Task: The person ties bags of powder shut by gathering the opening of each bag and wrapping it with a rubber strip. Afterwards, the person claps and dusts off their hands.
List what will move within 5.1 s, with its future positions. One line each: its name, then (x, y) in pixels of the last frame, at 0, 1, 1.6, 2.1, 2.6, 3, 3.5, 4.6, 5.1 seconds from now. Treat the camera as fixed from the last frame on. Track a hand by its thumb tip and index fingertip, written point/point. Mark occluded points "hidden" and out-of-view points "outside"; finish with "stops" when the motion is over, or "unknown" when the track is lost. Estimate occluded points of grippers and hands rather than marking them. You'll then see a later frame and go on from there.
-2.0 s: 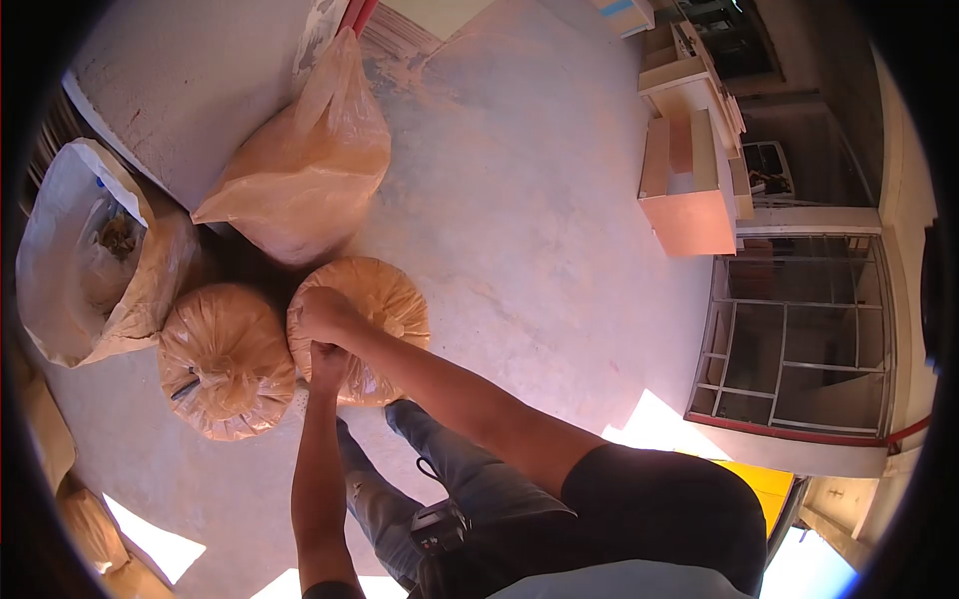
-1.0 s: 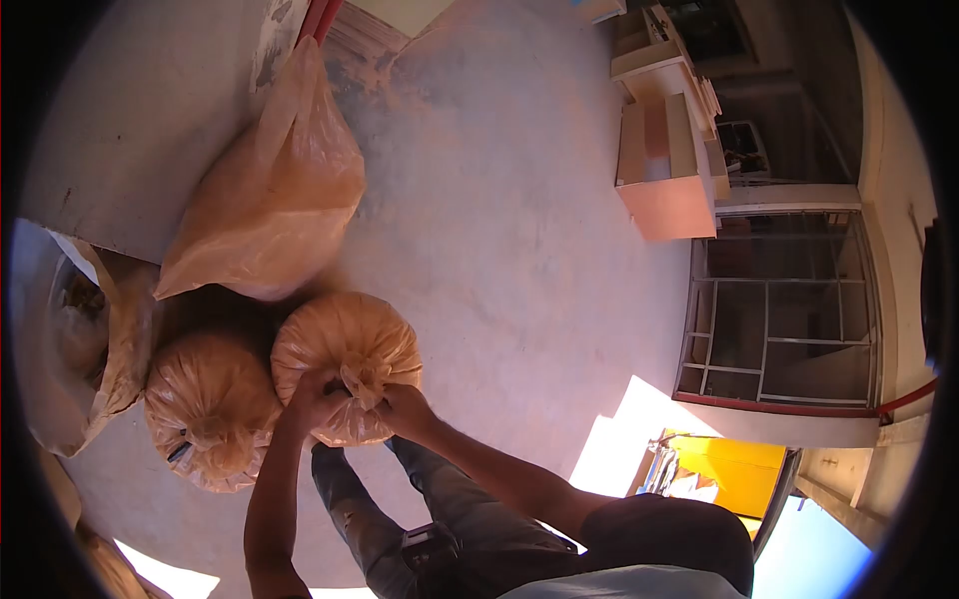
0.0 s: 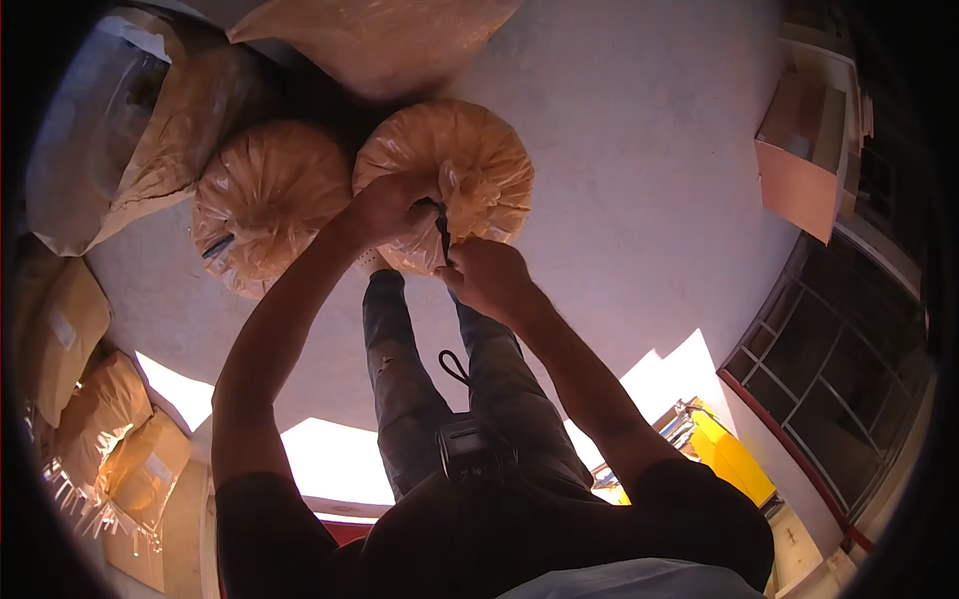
black rubber strip: (444, 231) (455, 190) (450, 185) (459, 186) (462, 200) (443, 182) (433, 213) (423, 221) (422, 209)
left hand: (429, 211)/(441, 196) (451, 196)/(441, 185) (435, 197)/(433, 193) (443, 202)/(438, 192) (441, 199)/(429, 186) (447, 191)/(441, 183) (430, 191)/(439, 190) (436, 196)/(436, 188) (423, 204)/(418, 205)
right hand: (442, 273)/(458, 269) (464, 201)/(461, 190) (459, 175)/(463, 170) (464, 172)/(465, 173) (469, 180)/(469, 179) (459, 252)/(474, 254) (414, 226)/(427, 234) (419, 251)/(423, 254) (407, 236)/(414, 236)

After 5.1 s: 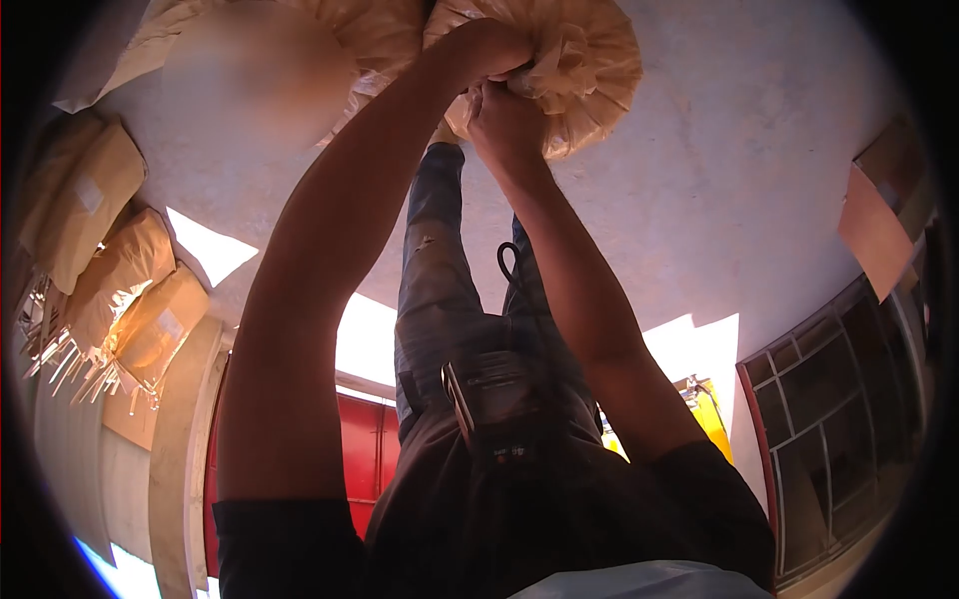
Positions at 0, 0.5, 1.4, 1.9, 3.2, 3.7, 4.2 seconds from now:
black rubber strip: (502, 76) (534, 27) (552, 39) (549, 47) (515, 70) (502, 79) (502, 79)
left hand: (505, 67)/(499, 67) (530, 55)/(517, 49) (544, 41)/(541, 66) (550, 46)/(545, 68) (451, 111)/(446, 110) (421, 305)/(423, 305) (302, 138)/(302, 141)
right hand: (477, 96)/(486, 99) (546, 56)/(539, 42) (549, 71)/(549, 56) (556, 72)/(556, 62) (597, 17)/(594, 13) (625, 66)/(596, 65) (669, 180)/(665, 191)

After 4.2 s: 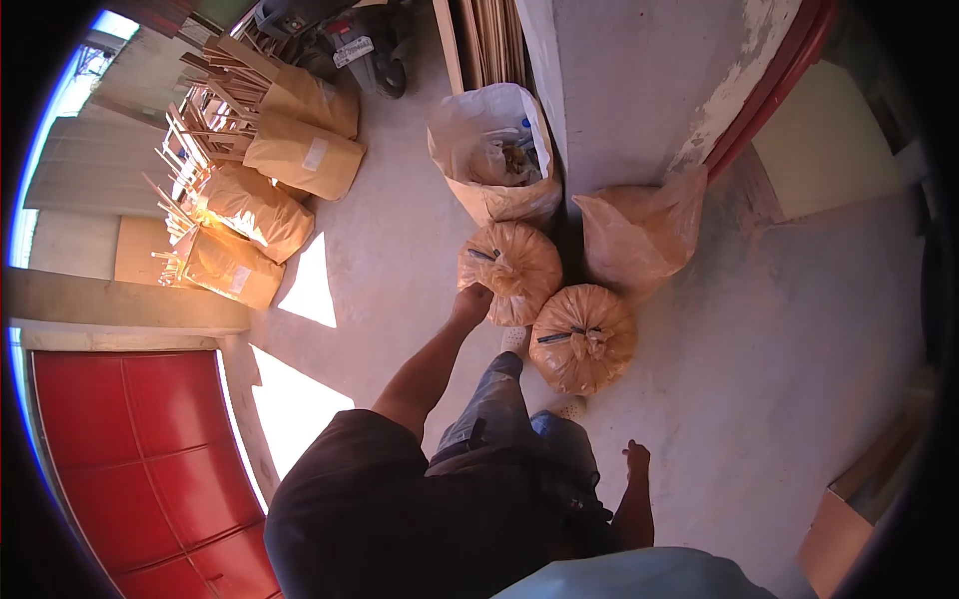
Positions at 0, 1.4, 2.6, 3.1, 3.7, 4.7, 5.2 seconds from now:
plastic bag of tan powder: (637, 234) (637, 234) (637, 234) (634, 230) (630, 234) (637, 237) (645, 252)
black rubber strip: hidden (430, 15) (767, 448) (779, 310) (682, 150) (713, 203) (717, 200)
left hand: (492, 292)/(486, 294) (444, 25)/(459, 36) (542, 400)/(533, 407) (678, 250)/(664, 237) (689, 262)/(677, 268) (650, 249)/(639, 294) (678, 316)/(679, 325)
right hand: (629, 441)/(624, 450) (619, 413)/(619, 420) (782, 400)/(779, 387) (758, 279)/(754, 270) (678, 201)/(662, 177) (661, 195)/(671, 192) (671, 188)/(671, 194)

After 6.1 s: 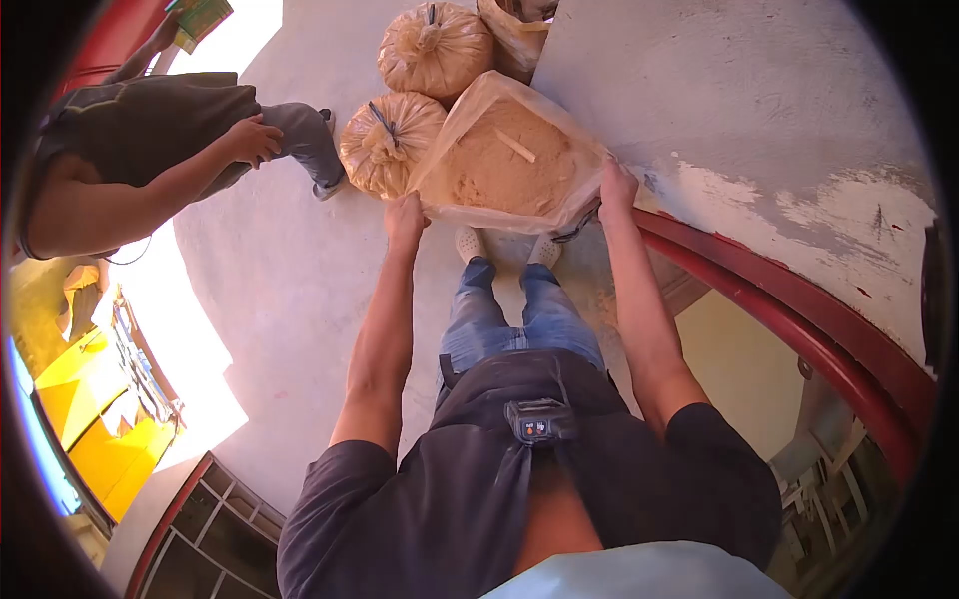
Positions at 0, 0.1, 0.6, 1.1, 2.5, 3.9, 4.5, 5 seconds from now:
black rubber strip: (581, 225) (575, 209) (579, 212) (593, 145) (565, 158) (542, 118) (553, 118) (541, 127)
left hand: (413, 190)/(423, 209) (415, 186)/(421, 206) (409, 183)/(417, 198) (432, 184)/(435, 203) (430, 168)/(409, 155) (528, 130)/(520, 143) (517, 161)/(513, 160) (530, 176)/(520, 172)
right hand: (610, 153)/(604, 157) (607, 147)/(603, 150) (613, 150)/(609, 152) (533, 148)/(545, 153) (548, 160)/(557, 164) (538, 148)/(543, 149) (544, 165)/(550, 145) (549, 171)/(553, 171)

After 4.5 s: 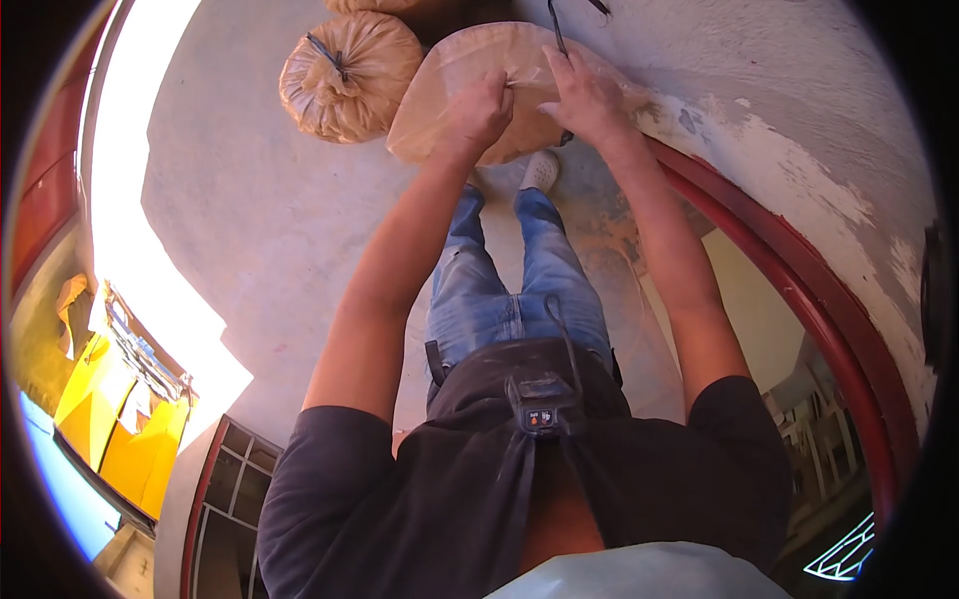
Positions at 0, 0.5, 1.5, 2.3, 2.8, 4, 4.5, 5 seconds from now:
plastic bag of tan powder: (512, 93) (498, 95) (499, 93) (481, 77) (478, 102) (509, 99) (505, 92) (495, 91)
black rubber strip: (556, 27) (538, 39) (602, 39) (613, 33) (501, 37) (566, 64) (540, 46) (515, 30)
left hand: (506, 85)/(500, 83) (525, 105)/(512, 100) (506, 101)/(496, 93) (518, 91)/(515, 81) (513, 96)/(512, 79) (502, 69)/(500, 59) (480, 127)/(442, 58) (500, 89)/(474, 44)
right hand: (545, 90)/(552, 64) (553, 100)/(558, 98) (590, 105)/(600, 73) (577, 91)/(584, 60) (496, 122)/(479, 69) (499, 82)/(505, 57) (510, 64)/(516, 47) (508, 65)/(513, 50)

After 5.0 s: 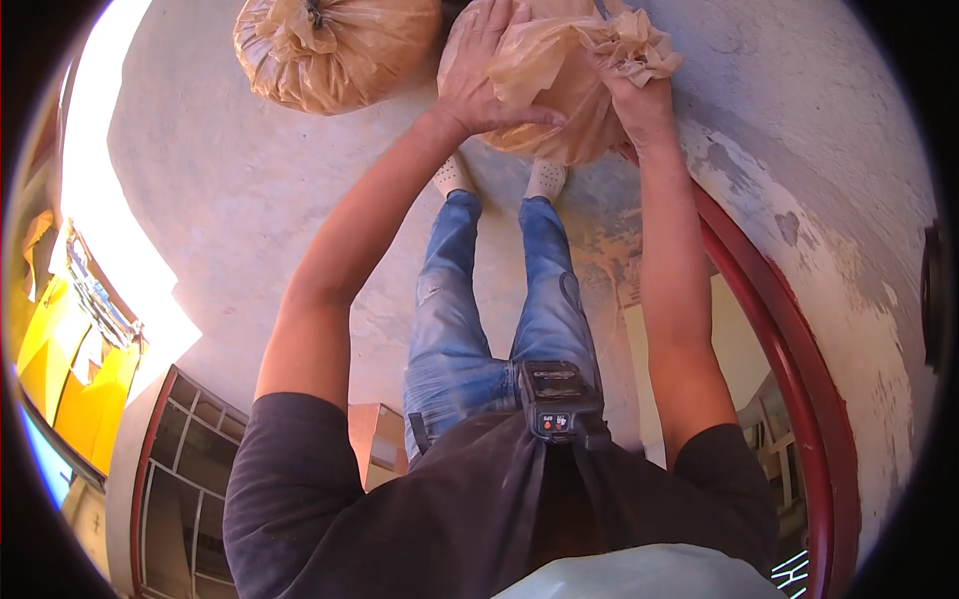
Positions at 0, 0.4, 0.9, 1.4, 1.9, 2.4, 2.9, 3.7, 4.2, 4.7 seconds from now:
plastic bag of tan powder: (545, 87) (546, 79) (544, 44) (549, 68) (544, 57) (550, 51) (558, 54) (544, 57) stops
black rubber strip: (604, 9) (665, 69) (666, 27) (629, 34) (597, 42) outside (609, 3) (629, 18) (529, 27) (487, 19)
left hand: (551, 84)/(533, 10) (577, 56)/(584, 36) (566, 3)/outside (577, 91)/(565, 9) (580, 43)/outside (582, 61)/(573, 9) (582, 64)/(588, 20) (589, 58)/(583, 31) (581, 87)/(578, 63) (584, 70)/(591, 30)
right hand: (578, 55)/(590, 35) (575, 38)/(584, 19) (578, 4)/outside (567, 37)/(571, 14) (528, 68)/(527, 32) (610, 36)/(617, 8) (575, 60)/(588, 29) (621, 63)/(626, 53) (600, 16)/outside (603, 43)/(587, 16)

